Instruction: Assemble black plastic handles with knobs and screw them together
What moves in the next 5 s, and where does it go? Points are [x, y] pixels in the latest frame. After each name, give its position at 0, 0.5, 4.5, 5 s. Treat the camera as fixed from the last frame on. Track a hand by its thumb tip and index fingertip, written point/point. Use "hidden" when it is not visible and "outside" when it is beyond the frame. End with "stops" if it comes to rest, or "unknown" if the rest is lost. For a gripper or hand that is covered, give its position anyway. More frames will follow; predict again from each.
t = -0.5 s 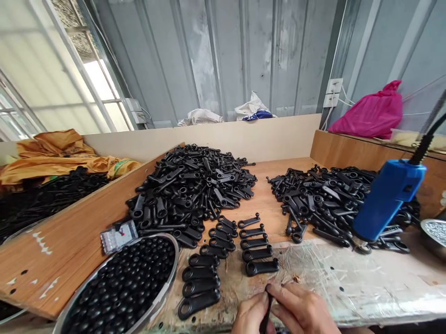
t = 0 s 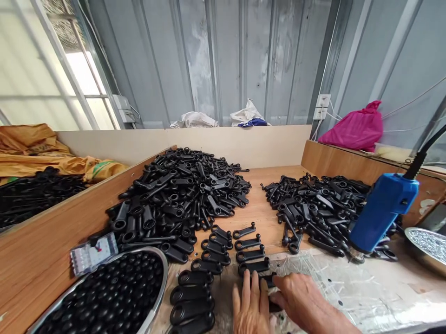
left hand: [260, 313]/[263, 281] [268, 287]/[263, 263] [199, 297]/[205, 274] [207, 283]/[219, 268]
right hand: [279, 286]/[280, 293] [247, 236]/[244, 233] [235, 246]/[220, 248] [234, 238]/[229, 244]

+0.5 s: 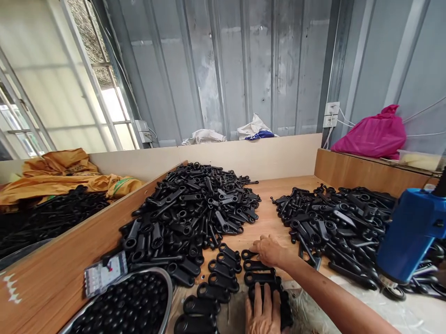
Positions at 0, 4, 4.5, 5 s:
left hand: [284, 323]/[277, 292] [206, 330]/[212, 302] [215, 313]/[228, 294] [215, 309]/[227, 293]
right hand: [257, 258]/[254, 253] [244, 269]/[229, 270] [243, 259]/[239, 266] [236, 262]/[237, 264]

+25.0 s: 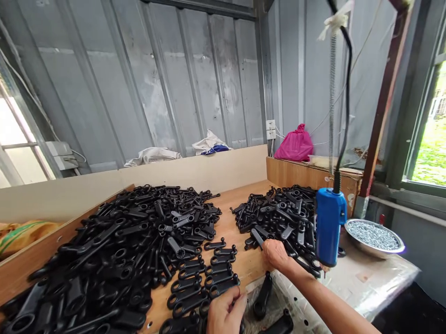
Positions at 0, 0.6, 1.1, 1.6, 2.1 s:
black plastic crank handle: [259, 238] [262, 257] [260, 273] [268, 286] hidden
black plastic crank handle: hidden [308, 261] [306, 262] [341, 299] [311, 322]
left hand: [245, 294]/[246, 310] [266, 249]/[265, 252] [267, 271]/[260, 278] [272, 275]/[266, 282] unknown
right hand: [260, 249]/[263, 250] [286, 283]/[280, 282] [320, 273]/[313, 276] [355, 310]/[342, 312] outside

